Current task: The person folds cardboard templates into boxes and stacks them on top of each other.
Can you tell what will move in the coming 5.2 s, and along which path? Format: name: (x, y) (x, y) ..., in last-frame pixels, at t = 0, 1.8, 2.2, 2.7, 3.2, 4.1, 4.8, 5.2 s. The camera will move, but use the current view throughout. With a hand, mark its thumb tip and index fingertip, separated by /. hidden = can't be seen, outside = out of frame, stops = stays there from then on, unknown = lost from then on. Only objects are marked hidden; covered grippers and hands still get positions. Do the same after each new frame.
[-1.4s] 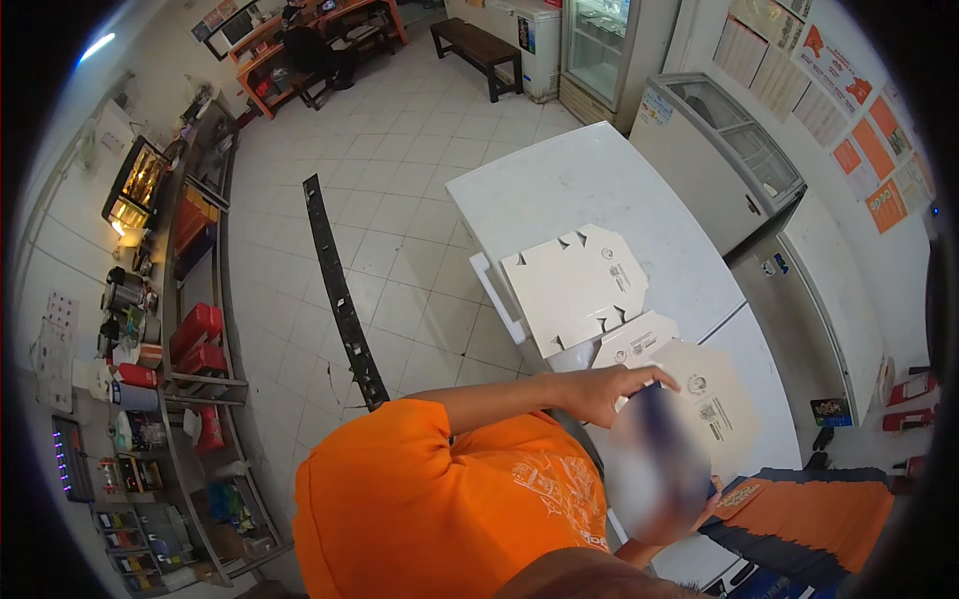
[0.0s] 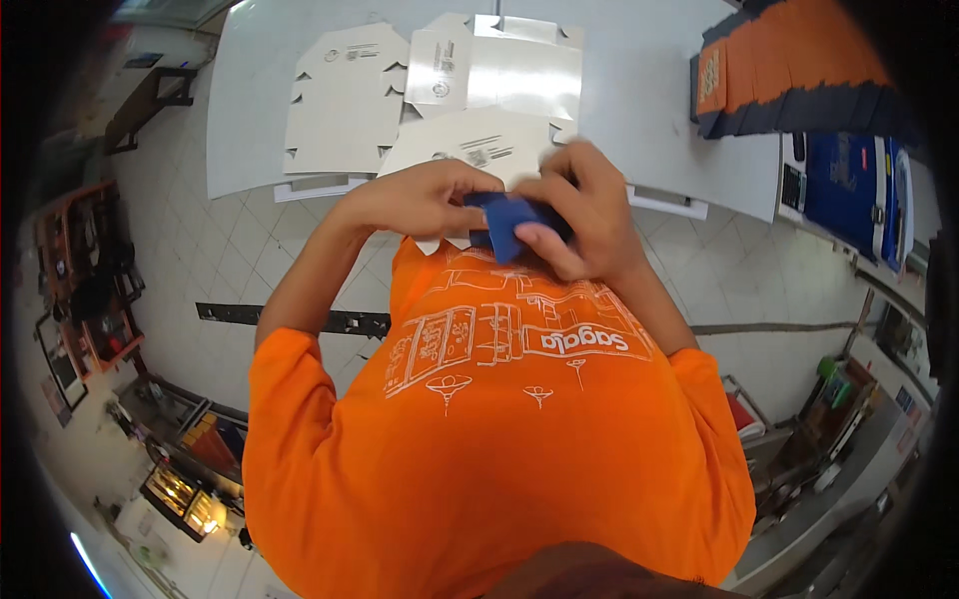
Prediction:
blue and orange cardboard box template: (502, 202) (619, 183) (637, 263) (674, 409) (664, 437) (660, 433) (666, 440) (665, 386)
left hand: (494, 220)/(498, 224) (609, 151)/(614, 163) (634, 258)/(638, 269) (649, 428)/(647, 425) (636, 449)/(632, 440) (657, 435)/(662, 423) (668, 456)/(676, 439) (639, 389)/(645, 385)
right hand: (535, 221)/(528, 197) (594, 238)/(637, 188) (619, 310)/(666, 285) (651, 439)/(670, 437) (633, 458)/(645, 462) (651, 452)/(664, 456) (662, 461)/(672, 461) (644, 410)/(671, 410)

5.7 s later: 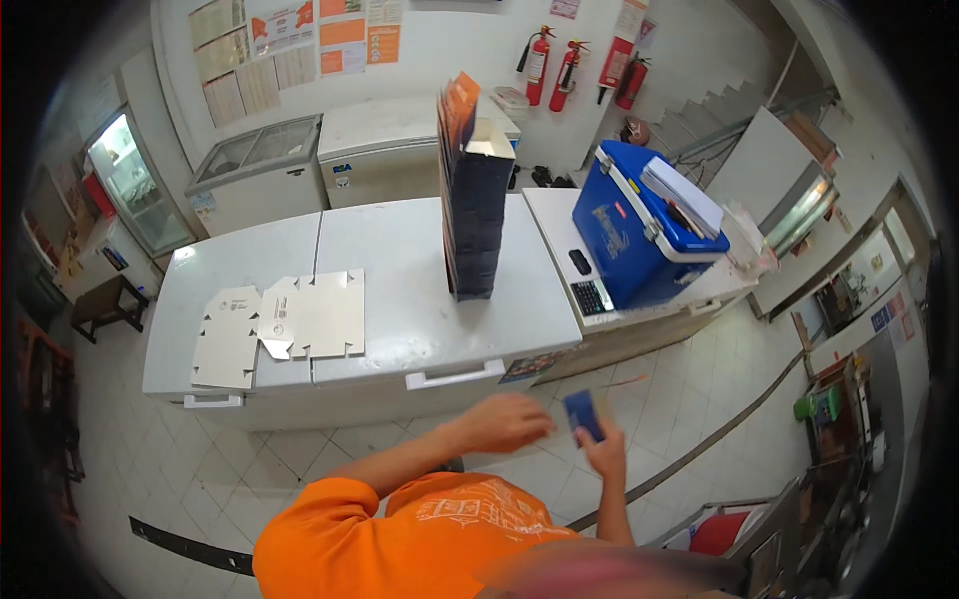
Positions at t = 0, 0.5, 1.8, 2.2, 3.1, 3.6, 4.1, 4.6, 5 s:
blue and orange cardboard box template: (584, 415) (508, 108) (433, 135) (442, 139) (464, 121) (472, 101) (447, 86) stops
blue and orange cardboard box template: (318, 314) (318, 314) (318, 314) (318, 314) (318, 314) (318, 314) (311, 317) (293, 300) (304, 279)
left hand: (536, 431)/(546, 424) (514, 202)/(497, 158) (460, 200)/(450, 181) (474, 197)/(465, 177) (523, 221)/(509, 178) (472, 329)/(479, 310) (375, 343)/(353, 324) (318, 325)/(320, 330) (394, 360)/(392, 342)
right hand: (574, 427)/(583, 415) (525, 133)/(529, 124) (428, 166)/(421, 154) (443, 161)/(437, 151) (480, 168)/(487, 169) (517, 179)/(513, 172) (465, 272)/(464, 260) (405, 325)/(393, 314) (380, 305)/(379, 279)

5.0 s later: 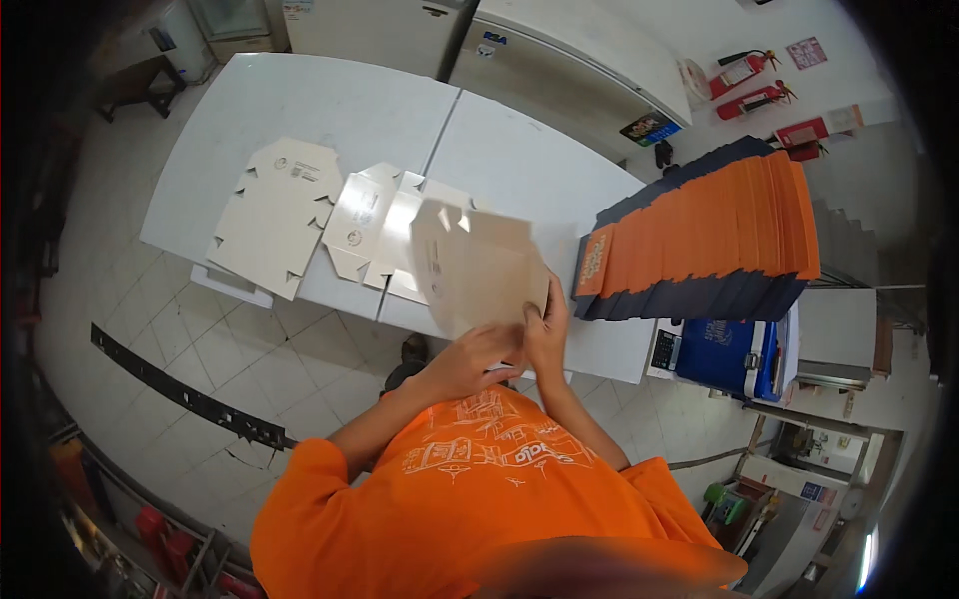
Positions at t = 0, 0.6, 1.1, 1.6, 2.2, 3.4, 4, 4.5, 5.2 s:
blue and orange cardboard box template: (479, 273) (502, 275) (598, 331) (634, 391) (603, 485) (631, 494) (620, 489) (641, 487) (656, 480)
left hand: (507, 365)/(515, 347) (472, 246)/(479, 239) (552, 319)/(557, 331) (579, 375)/(580, 380) (554, 461)/(556, 448) (565, 456)/(568, 452) (557, 464)/(553, 465) (576, 461)/(576, 450) (625, 431)/(622, 431)
right hand: (522, 297)/(534, 261) (539, 298)/(550, 270) (557, 372)/(567, 346) (582, 399)/(605, 383) (587, 453)/(594, 441) (604, 481)/(608, 476) (593, 471)/(599, 461) (594, 477)/(603, 461) (617, 460)/(647, 447)

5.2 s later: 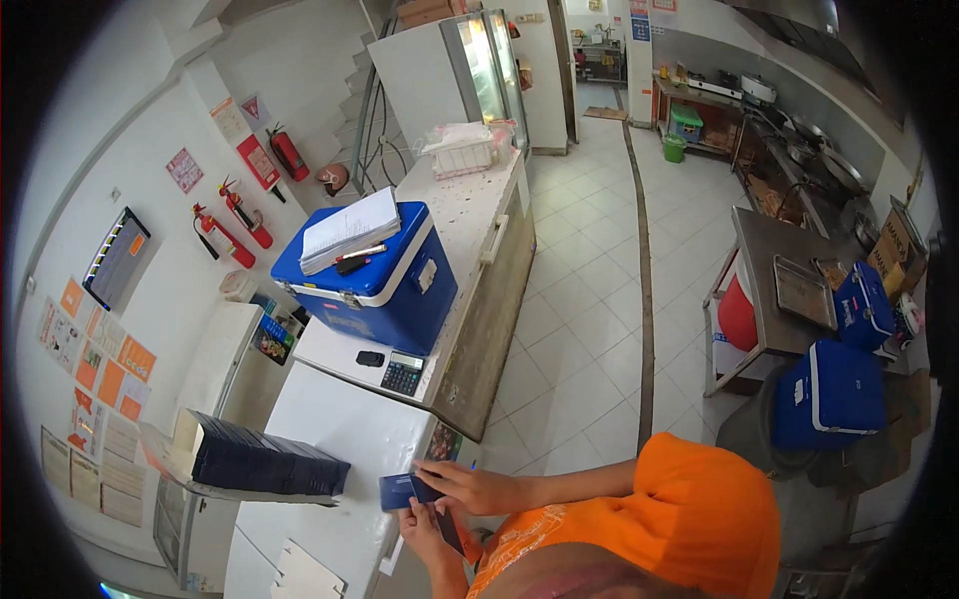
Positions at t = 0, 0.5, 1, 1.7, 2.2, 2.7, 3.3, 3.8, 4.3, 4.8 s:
blue and orange cardboard box template: (420, 499) (377, 496) (328, 492) (170, 455) (177, 443) (177, 450) (146, 468) stops
blue and orange cardboard box template: (307, 575) (307, 575) (307, 575) (307, 575) (307, 575) (307, 575) (317, 586) (292, 598) (297, 587) (291, 597)
left hand: (407, 496)/(415, 494) (399, 502)/(410, 492) (377, 497)/(371, 487) (243, 451)/(215, 448) (246, 461)/(215, 459) (265, 452)/(226, 449) (347, 561)/(331, 569) (305, 588)/(306, 589) outside/(306, 598) (303, 593)/(304, 582)
right hand: (440, 506)/(418, 476) (433, 505)/(414, 495) (420, 491)/(407, 480) (197, 452)/(186, 447) (208, 471)/(201, 478) (208, 482)/(210, 475) (222, 503)/(196, 477) (270, 577)/(276, 570) (328, 597)/outside (333, 572)/(304, 575)

